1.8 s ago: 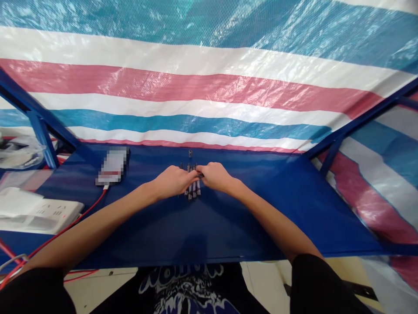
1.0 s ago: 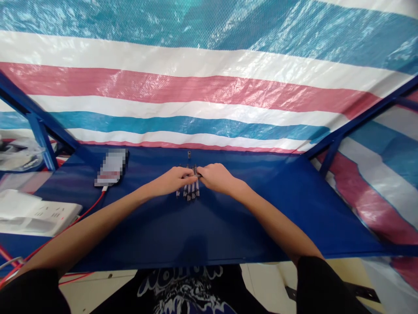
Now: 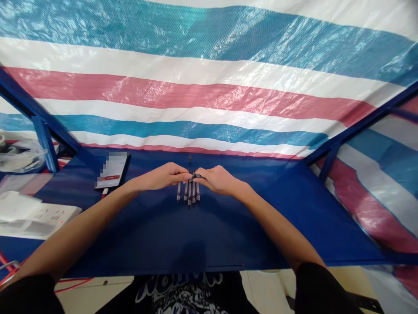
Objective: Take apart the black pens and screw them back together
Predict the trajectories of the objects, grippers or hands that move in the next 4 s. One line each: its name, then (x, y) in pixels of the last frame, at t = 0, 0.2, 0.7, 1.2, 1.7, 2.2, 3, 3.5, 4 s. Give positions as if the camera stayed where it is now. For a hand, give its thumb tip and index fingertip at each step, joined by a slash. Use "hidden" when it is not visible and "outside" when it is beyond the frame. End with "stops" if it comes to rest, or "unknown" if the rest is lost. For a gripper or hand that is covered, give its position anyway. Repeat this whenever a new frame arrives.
black pen barrel: (188, 175) (188, 176) (189, 177) (187, 175) (188, 174) (186, 172) (187, 173) (185, 171) (175, 159)
small pen cap with clip: (199, 176) (199, 176) (201, 176) (198, 176) (200, 175) (200, 175) (198, 173) (201, 174) (210, 153)
left hand: (193, 177)/(182, 186) (192, 177)/(184, 185) (196, 178)/(191, 187) (188, 177)/(183, 184) (189, 173)/(182, 176) (187, 173)/(181, 174) (187, 173)/(180, 175) (184, 171)/(178, 173) (174, 166)/(172, 163)
right hand: (194, 180)/(198, 178) (194, 179)/(199, 183) (197, 178)/(197, 179) (193, 180)/(200, 183) (194, 174)/(206, 182) (195, 171)/(202, 184) (193, 176)/(198, 179) (199, 171)/(206, 181) (209, 152)/(208, 159)

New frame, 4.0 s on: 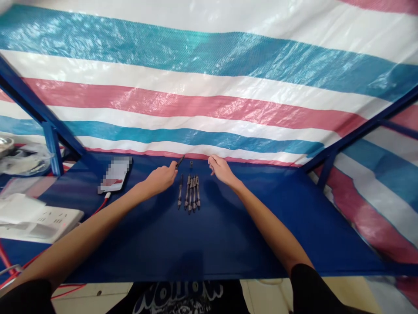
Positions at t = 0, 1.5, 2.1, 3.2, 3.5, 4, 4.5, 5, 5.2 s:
black pen barrel: (178, 165) (176, 191) (176, 194) (176, 199) stops
black pen barrel: (187, 192) (187, 192) (187, 192) (187, 192) (187, 192) (189, 190) (187, 187) (189, 181) (191, 181)
small pen cap with clip: (211, 160) (197, 162) stops
small pen cap with clip: (189, 180) (189, 180) (189, 180) (189, 180) (189, 180) (189, 179) (189, 180) (198, 176) (198, 177)
left hand: (175, 171)/(173, 168) (183, 172)/(181, 176) (183, 173)/(183, 176) (185, 174)/(182, 180) (188, 181)/(184, 184) (189, 186)/(182, 191) (188, 186)/(183, 190) (189, 185)/(186, 187) (187, 185)/(184, 187)
right hand: (209, 158)/(209, 165) (198, 163)/(194, 158) (196, 167)/(193, 161) (202, 167)/(195, 161) (201, 164)/(195, 162) (200, 164)/(195, 162) (201, 165)/(195, 163) (208, 157)/(203, 160) (199, 175)/(199, 182)

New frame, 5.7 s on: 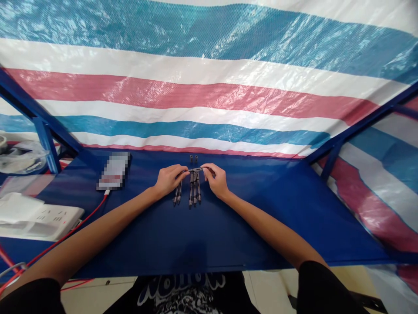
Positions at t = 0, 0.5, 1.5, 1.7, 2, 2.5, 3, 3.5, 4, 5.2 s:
black pen barrel: (190, 171) (190, 174) (190, 174) (191, 174) (190, 176) (188, 180) (188, 181) (189, 184) (188, 173) (187, 176)
small pen cap with clip: (201, 168) (201, 175) (198, 175) (196, 175) (195, 177) (196, 180) (199, 179) (200, 186) (198, 173) (194, 177)
left hand: (188, 173)/(188, 171) (189, 175)/(189, 173) (189, 176)/(190, 174) (191, 178)/(191, 175) (190, 179)/(190, 178) (189, 182)/(190, 180) (188, 183)/(190, 181) (188, 185)/(190, 183) (189, 172)/(187, 175) (187, 178)/(181, 182)
right hand: (204, 168)/(200, 169) (196, 175)/(195, 174) (195, 175)/(196, 175) (195, 177)/(195, 178) (194, 178)/(196, 180) (193, 178)/(197, 184) (193, 178)/(199, 186) (190, 182)/(197, 188) (195, 174)/(194, 175) (190, 183)/(194, 183)

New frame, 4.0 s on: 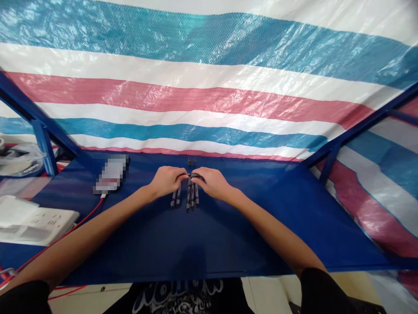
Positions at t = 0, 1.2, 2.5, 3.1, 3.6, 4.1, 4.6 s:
black pen barrel: (186, 175) (185, 179) (184, 187) (186, 188) (187, 179) (188, 181) (186, 185)
small pen cap with clip: (197, 175) (193, 180) (193, 189) (196, 191) (194, 180) (197, 183) (195, 186)
left hand: (187, 174)/(185, 177) (184, 181)/(179, 184) (187, 187)/(178, 189) (185, 187)/(178, 189) (189, 179)/(181, 185) (188, 181)/(181, 184) (187, 184)/(178, 186)
right hand: (193, 177)/(192, 178) (188, 186)/(192, 186) (188, 193)/(198, 198) (185, 195)/(192, 203) (195, 183)/(192, 182) (190, 187)/(194, 191) (186, 190)/(202, 195)

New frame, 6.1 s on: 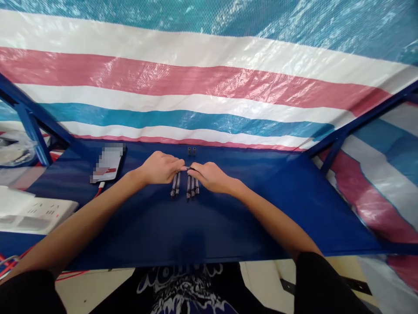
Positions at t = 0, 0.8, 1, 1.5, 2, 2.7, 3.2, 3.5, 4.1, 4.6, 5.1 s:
black pen barrel: (184, 167) (186, 169) (179, 156) (180, 153) (168, 168) (168, 169) (168, 171) (169, 173) (169, 178) (172, 181) (176, 181)
small pen cap with clip: (193, 169) (200, 170) (209, 163) (215, 150) (208, 141) (199, 150) stops
left hand: (185, 168)/(176, 170) (186, 169)/(177, 172) (175, 156)/(169, 161) (179, 155)/(174, 159) (169, 167)/(166, 175) (168, 169)/(163, 177) (169, 170)/(164, 177) (170, 172)/(164, 180) (172, 174)/(165, 181) (177, 174)/(170, 181) (178, 174)/(171, 181)
right hand: (189, 170)/(196, 177) (195, 172)/(209, 179) (206, 163)/(217, 170) (210, 150)/(210, 157) (203, 141)/(202, 141) (198, 153)/(196, 147) (199, 153)/(197, 148) (199, 153)/(197, 150) (199, 153)/(198, 151) (203, 154)/(198, 150) (203, 154)/(198, 149)

